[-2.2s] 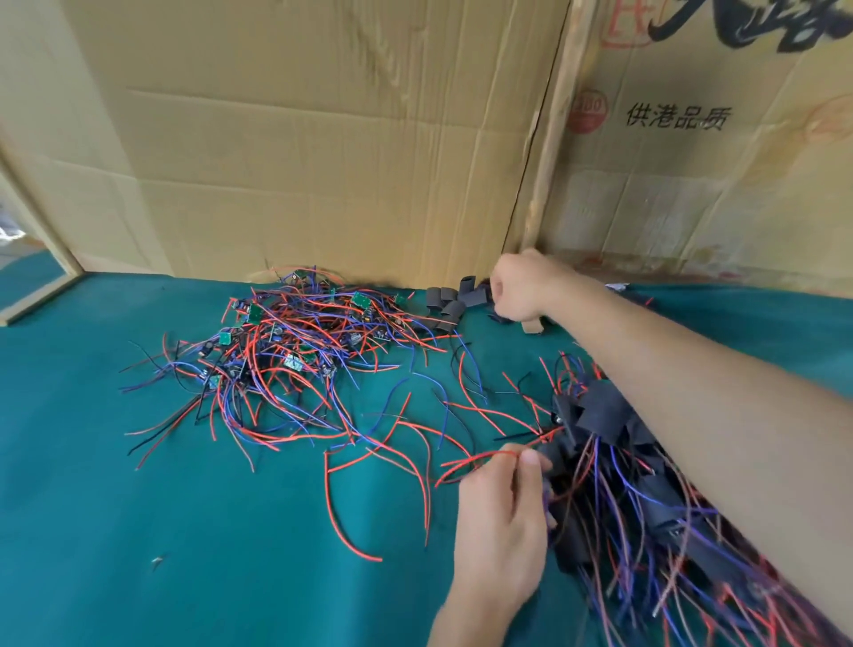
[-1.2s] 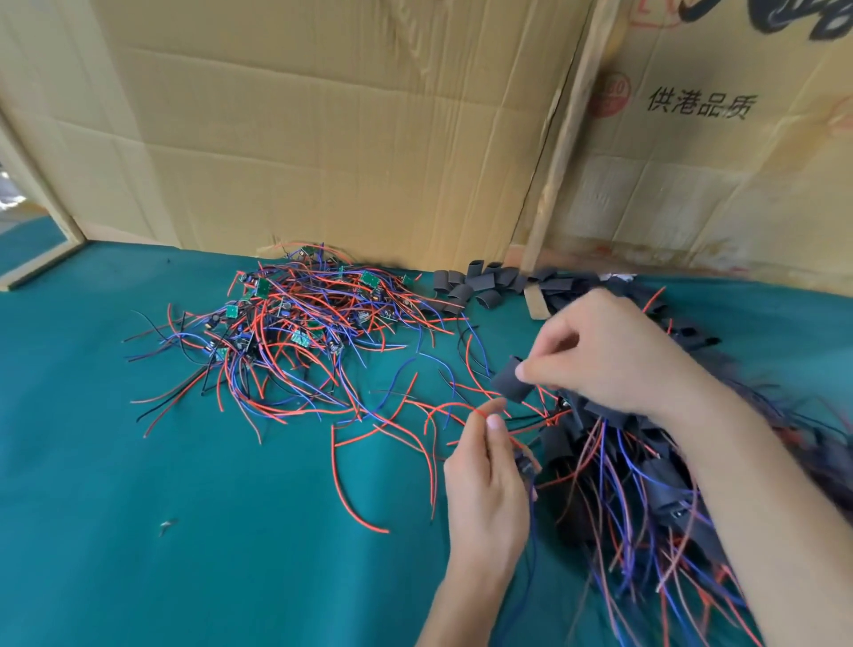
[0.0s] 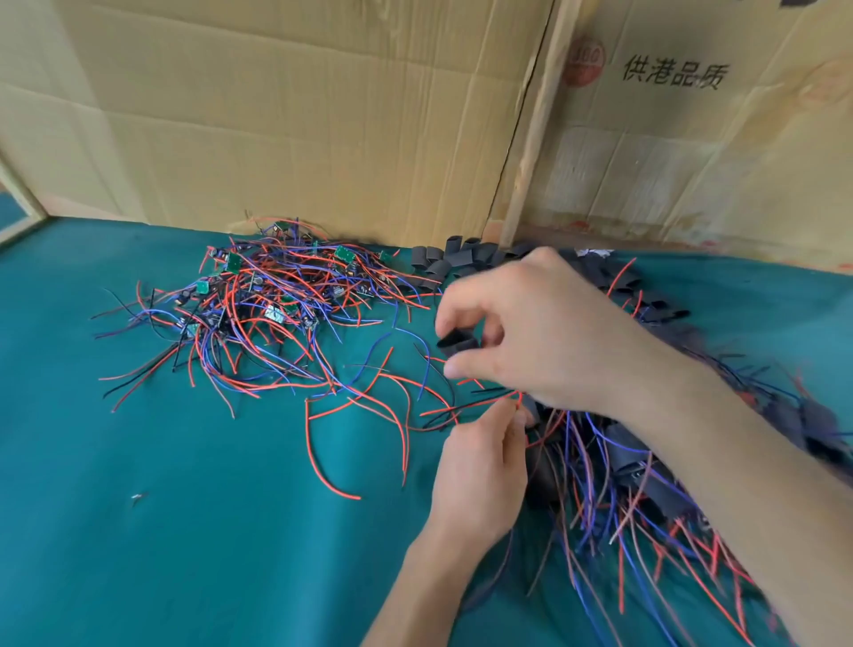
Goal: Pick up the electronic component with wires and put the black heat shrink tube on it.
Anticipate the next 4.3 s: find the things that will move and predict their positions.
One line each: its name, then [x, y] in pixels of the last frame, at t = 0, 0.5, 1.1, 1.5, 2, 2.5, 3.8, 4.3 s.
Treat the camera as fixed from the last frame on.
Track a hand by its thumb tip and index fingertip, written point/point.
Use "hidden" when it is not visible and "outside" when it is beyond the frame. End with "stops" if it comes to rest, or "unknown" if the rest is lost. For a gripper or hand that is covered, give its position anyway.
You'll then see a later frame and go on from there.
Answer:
small circuit board with wires: [525, 424] [524, 424] [506, 425] [500, 412] [501, 393] [507, 399] [511, 396] [618, 341]
black heat shrink tube: [458, 343] [494, 352] [502, 384] [504, 375] [509, 359] [521, 394] [515, 388] [625, 333]
left hand: [517, 414]/[526, 445] [517, 412]/[525, 438] [522, 433]/[504, 384] [512, 419]/[476, 370] [508, 409]/[502, 393] [516, 418]/[508, 398] [509, 404]/[506, 391] [572, 347]/[608, 330]
right hand: [439, 371]/[442, 339] [484, 377]/[482, 341] [481, 404]/[495, 381] [476, 388]/[488, 365] [488, 367]/[511, 357] [492, 375]/[513, 373] [490, 402]/[481, 396] [560, 580]/[555, 551]

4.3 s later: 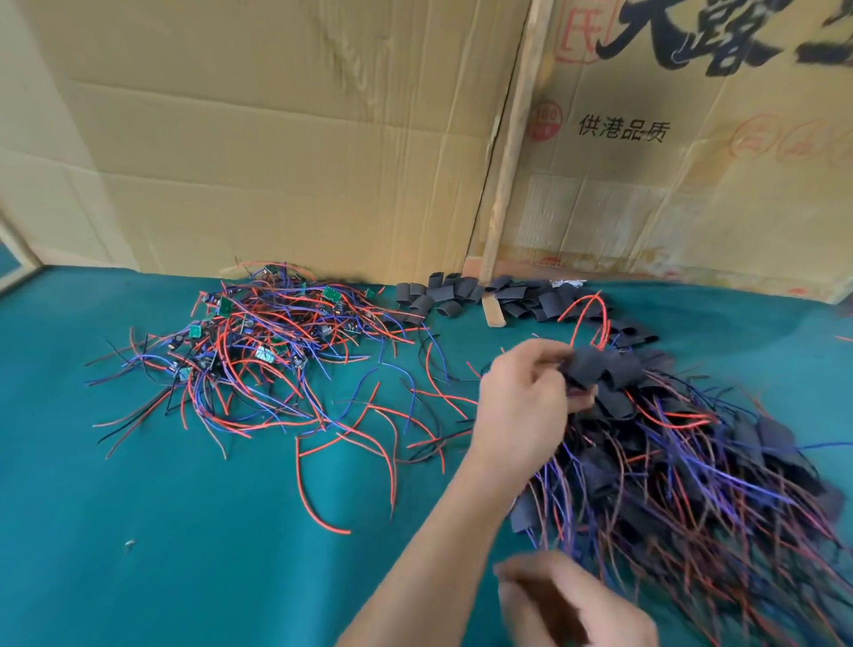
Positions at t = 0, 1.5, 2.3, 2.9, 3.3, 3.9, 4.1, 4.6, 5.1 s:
black heat shrink tube: [584, 367] [552, 388] stops
small circuit board with wires: hidden [303, 386] [425, 413] [454, 442] [448, 438] [448, 441] [447, 446] [445, 449] [468, 438]
black heat shrink tube: hidden hidden hidden hidden hidden [493, 384] [465, 434] [473, 417] [501, 415]
left hand: [540, 380]/[572, 363] [344, 406]/[351, 408] [419, 383]/[448, 386] [446, 415]/[470, 407] [447, 401]/[479, 413] [443, 402]/[457, 411] [454, 412]/[465, 411] [449, 417]/[458, 410] [475, 436]/[497, 415]
right hand: [540, 606]/[528, 577] [416, 447]/[406, 456] [407, 437]/[428, 419] [436, 329]/[433, 305] [455, 318]/[444, 319] [487, 392]/[501, 376] [455, 436]/[456, 424] [451, 428]/[460, 407] [485, 398]/[485, 390]

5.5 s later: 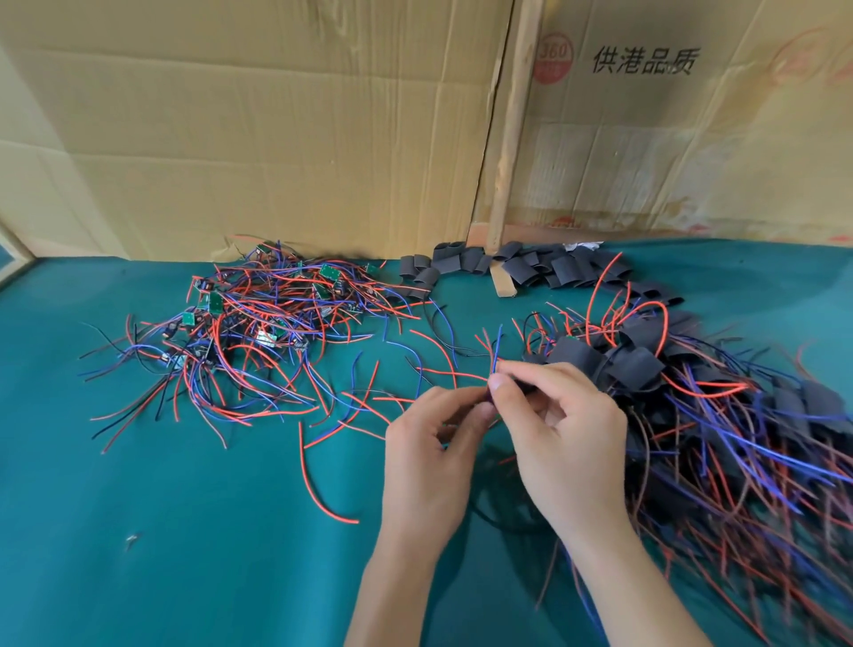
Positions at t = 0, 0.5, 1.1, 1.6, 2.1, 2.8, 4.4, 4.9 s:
small circuit board with wires: [480, 420] [453, 467] [452, 474] [457, 474] [477, 426] [482, 412] hidden hidden
black heat shrink tube: [524, 387] [521, 375] [518, 361] [487, 400] [503, 385] [505, 385] [560, 361] [560, 361]
left hand: [491, 402]/[502, 386] [440, 391]/[464, 384] [444, 395]/[463, 402] [455, 423]/[472, 390] [486, 445]/[484, 418] [490, 425]/[495, 416] [529, 429]/[521, 482] unknown
right hand: [502, 374]/[495, 370] [531, 366]/[524, 356] [516, 377]/[535, 340] [477, 408]/[492, 360] [502, 384]/[546, 333] [487, 389]/[570, 307] [510, 211]/[516, 182] [307, 365]/[328, 356]

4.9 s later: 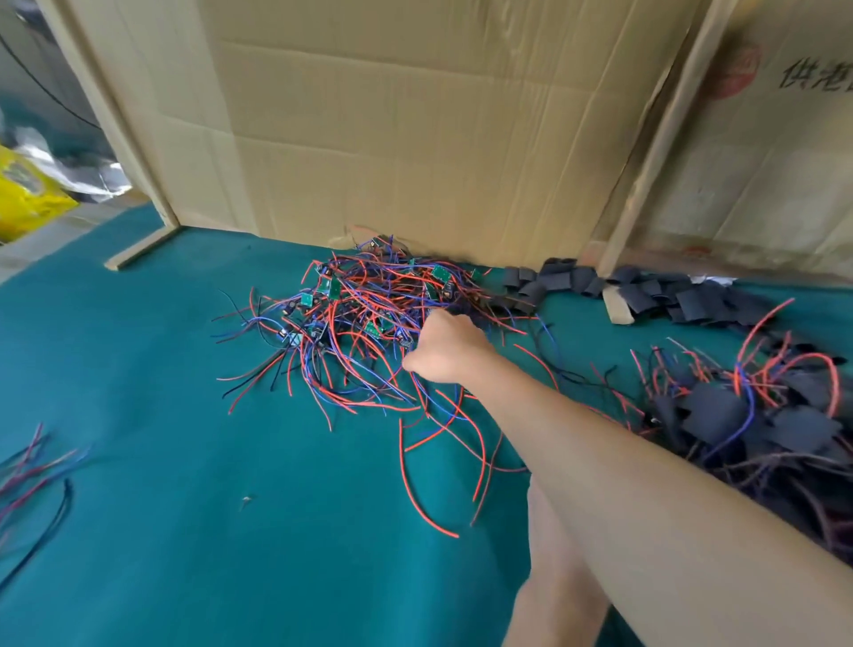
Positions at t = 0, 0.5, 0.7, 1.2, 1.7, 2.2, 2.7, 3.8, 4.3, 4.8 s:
small circuit board with wires: hidden [493, 300] [532, 396] [581, 472] [589, 474] [584, 464] [591, 467] [580, 455] [577, 445] [583, 435]
black heat shrink tube: hidden hidden hidden hidden hidden [567, 390] [623, 344] [605, 367] [585, 394] [581, 414]
right hand: [409, 363]/[432, 357] [515, 295]/[528, 304] [564, 405]/[587, 413] [620, 314]/[608, 301] [646, 286]/[652, 282] [571, 409]/[581, 403] [609, 373]/[627, 329] [594, 360]/[615, 336] [575, 402]/[586, 387] [563, 412]/[580, 406]

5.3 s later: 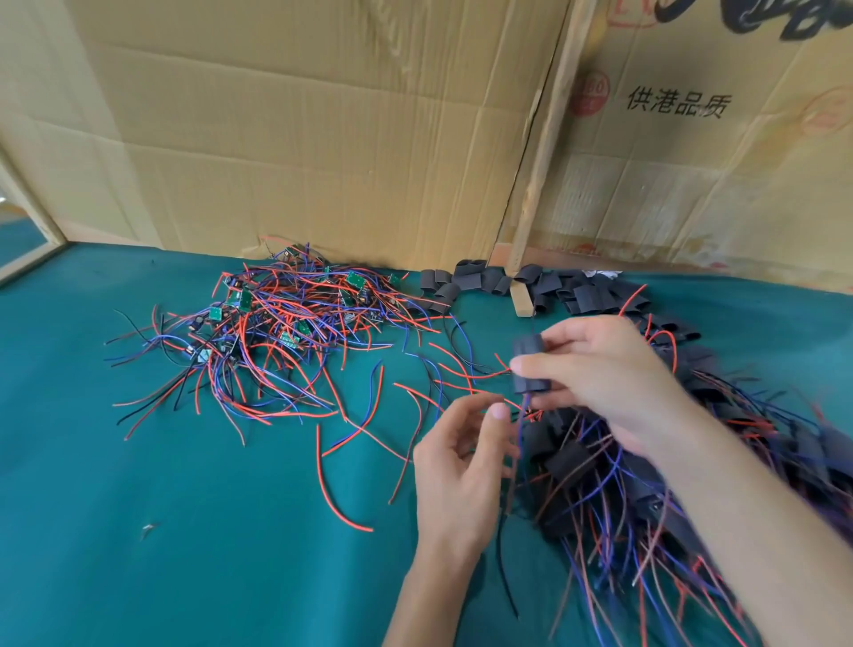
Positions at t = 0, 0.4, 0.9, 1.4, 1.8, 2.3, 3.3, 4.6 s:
black heat shrink tube: [529, 363] [570, 407] [564, 409] [558, 411] stops
small circuit board with wires: [355, 279] [355, 279] [357, 287] [394, 312] [448, 313] [470, 432] [464, 439] [470, 456]
black heat shrink tube: hidden hidden hidden hidden hidden hidden [486, 326] [467, 430]
left hand: [505, 404]/[512, 407] [483, 430]/[497, 422] [485, 440]/[489, 446] [478, 430]/[494, 424] [435, 421]/[449, 402] [458, 404]/[484, 410] [453, 425]/[457, 400] [459, 432]/[458, 406]
right hand: [511, 372]/[524, 361] [507, 370]/[544, 356] [371, 306]/[351, 281] [398, 322]/[392, 311] [455, 329]/[459, 317] [484, 357]/[470, 365] [489, 316]/[484, 311] [467, 443]/[464, 429]

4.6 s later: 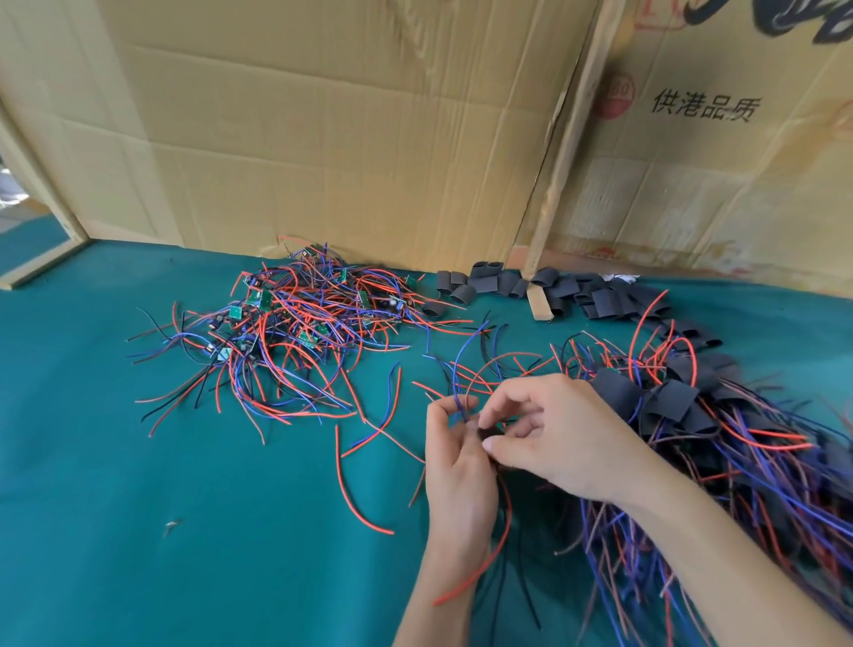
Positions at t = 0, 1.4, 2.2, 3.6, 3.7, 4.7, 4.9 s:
small circuit board with wires: [496, 462] [510, 456] [511, 454] [544, 429] stops
black heat shrink tube: [490, 435] [529, 323] [497, 410] [566, 428] [566, 428] [549, 404] [550, 407]
left hand: [479, 436]/[479, 410] [482, 431]/[492, 418] [520, 438]/[502, 369] [542, 438]/[508, 403] [540, 436]/[509, 402] [547, 434]/[540, 407] [550, 439]/[549, 412]
right hand: [490, 448]/[487, 433] [529, 328]/[540, 316] [490, 424]/[504, 394] [540, 402]/[548, 390] [540, 401]/[549, 389] [535, 394]/[523, 399] [545, 396]/[526, 391]

